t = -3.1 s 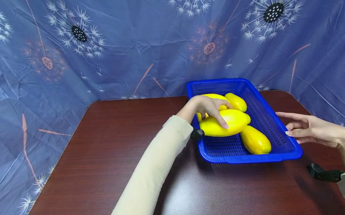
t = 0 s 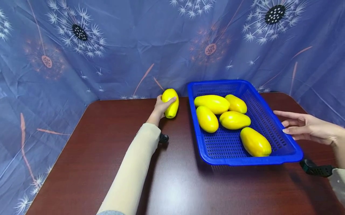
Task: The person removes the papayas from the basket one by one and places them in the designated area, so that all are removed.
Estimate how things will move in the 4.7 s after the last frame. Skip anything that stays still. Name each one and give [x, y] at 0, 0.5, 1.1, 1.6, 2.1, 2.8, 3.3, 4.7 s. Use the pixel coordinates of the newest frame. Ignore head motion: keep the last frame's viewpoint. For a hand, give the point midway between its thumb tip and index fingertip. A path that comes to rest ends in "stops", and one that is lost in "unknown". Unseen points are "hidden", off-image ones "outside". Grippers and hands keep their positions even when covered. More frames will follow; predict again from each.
left hand: [171, 95] [171, 95] [171, 95] [169, 93] [169, 90] [211, 91] [240, 101] [261, 132]

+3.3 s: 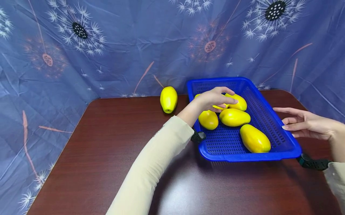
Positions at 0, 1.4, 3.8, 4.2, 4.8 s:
yellow papaya: [256, 139] [256, 139] [252, 141] [259, 130] [236, 110]
left hand: [239, 99] [260, 129] [264, 140] [269, 124] [240, 100]

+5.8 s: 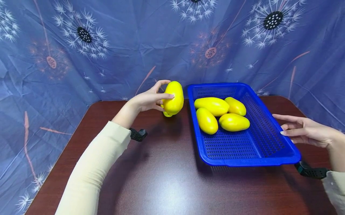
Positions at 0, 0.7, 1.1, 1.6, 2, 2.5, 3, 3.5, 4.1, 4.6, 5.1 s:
yellow papaya: [174, 98] [151, 102] [151, 108] [150, 109] [150, 106] [152, 104] [151, 104] stops
left hand: [175, 89] [150, 94] [151, 101] [151, 101] [151, 99] [151, 98] [149, 98] [148, 98] [141, 95] [139, 83] [153, 80]

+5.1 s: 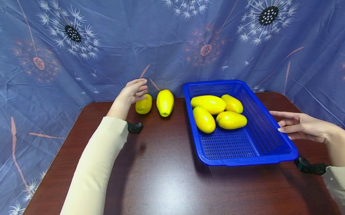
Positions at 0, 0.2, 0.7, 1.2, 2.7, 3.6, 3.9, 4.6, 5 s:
yellow papaya: [232, 121] [232, 121] [232, 121] [232, 121] [240, 127] [245, 142] [240, 136] [242, 114] [231, 110]
left hand: [148, 79] [157, 78] [187, 78] [220, 87] [246, 120] [255, 136] [250, 130] [247, 105] [234, 100]

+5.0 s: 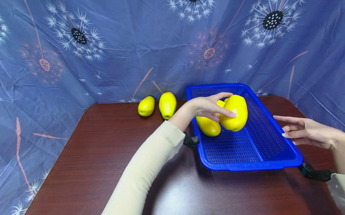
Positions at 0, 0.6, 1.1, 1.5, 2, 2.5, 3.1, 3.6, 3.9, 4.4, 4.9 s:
yellow papaya: [234, 113] [212, 104] [188, 101] [175, 102] [153, 102] [137, 102] [130, 109] [129, 113] [129, 114] [131, 113] [131, 109]
left hand: [237, 104] [214, 96] [189, 93] [175, 95] [152, 95] [134, 96] [127, 103] [127, 108] [128, 109] [130, 108] [131, 105]

